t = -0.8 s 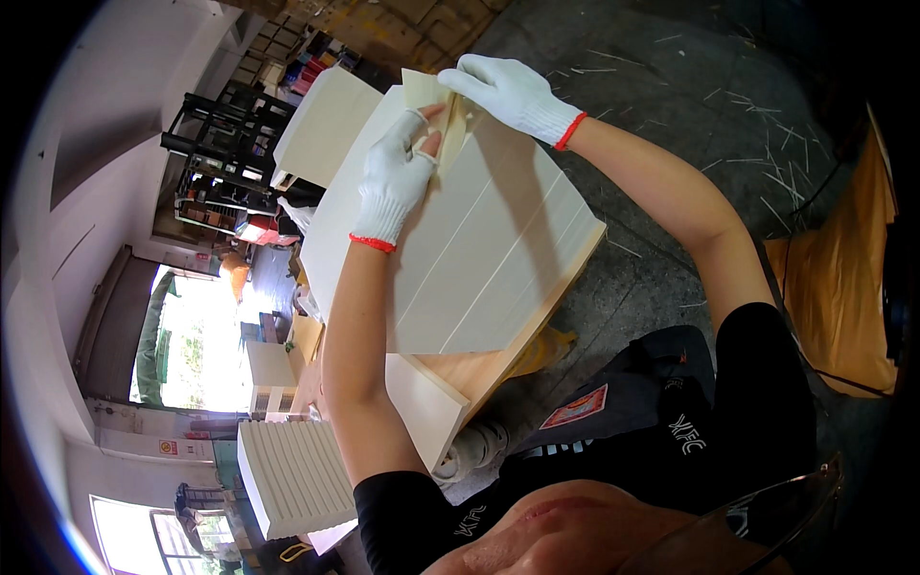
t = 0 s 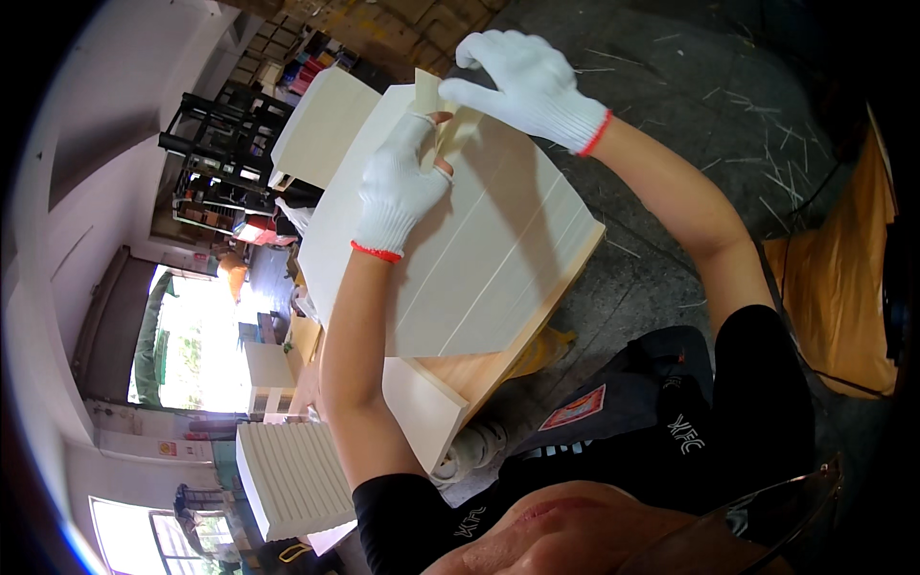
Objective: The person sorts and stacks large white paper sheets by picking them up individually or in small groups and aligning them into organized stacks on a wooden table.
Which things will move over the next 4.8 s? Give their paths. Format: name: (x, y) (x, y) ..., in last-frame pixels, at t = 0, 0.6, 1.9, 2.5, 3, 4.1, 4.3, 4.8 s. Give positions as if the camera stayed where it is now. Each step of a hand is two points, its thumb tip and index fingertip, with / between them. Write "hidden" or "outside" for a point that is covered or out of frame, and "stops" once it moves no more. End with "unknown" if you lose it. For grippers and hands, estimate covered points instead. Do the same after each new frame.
bundle of large white paper sheets: (374, 151) (338, 232) (360, 364) (457, 346) stops
left hand: (441, 155)/(443, 108) (323, 175)/(311, 162) (328, 391)/(304, 388) (450, 400)/(431, 399) (450, 401)/(429, 390) (480, 417)/(450, 409) stops
right hand: (455, 97)/(473, 80) (456, 199)/(427, 159) (427, 339)/(396, 321) (483, 319)/(492, 285) (475, 315)/(481, 287) (518, 323)/(488, 309) stops

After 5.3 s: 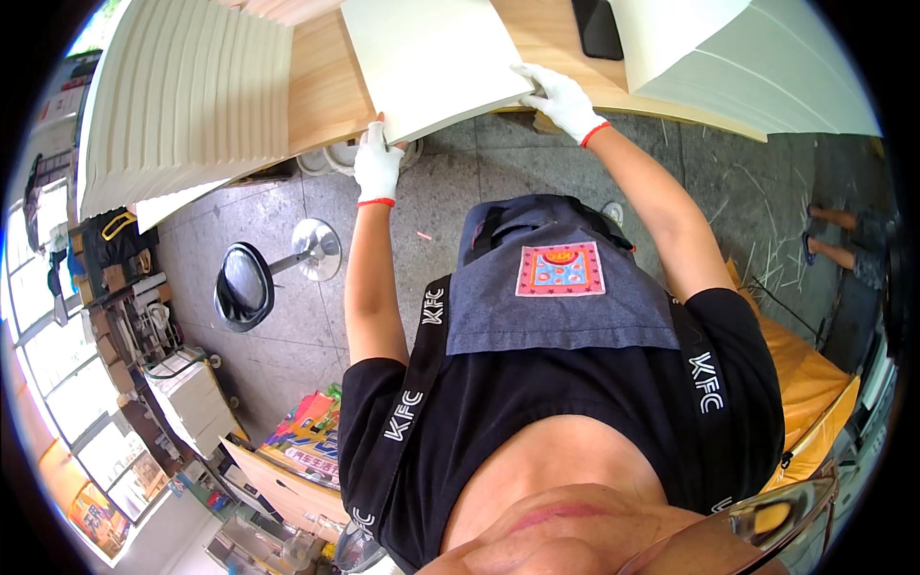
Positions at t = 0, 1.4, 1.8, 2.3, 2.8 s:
bundle of large white paper sheets: (434, 57) (433, 56) (433, 58) (437, 46) (419, 39)
left hand: (402, 145)/(381, 118) (400, 142)/(392, 122) (401, 143)/(394, 123) (400, 141)/(393, 120) (575, 30)/(569, 35)
right hand: (523, 98)/(515, 68) (527, 96)/(511, 69) (528, 96)/(512, 72) (537, 102)/(511, 74) (607, 154)/(609, 122)

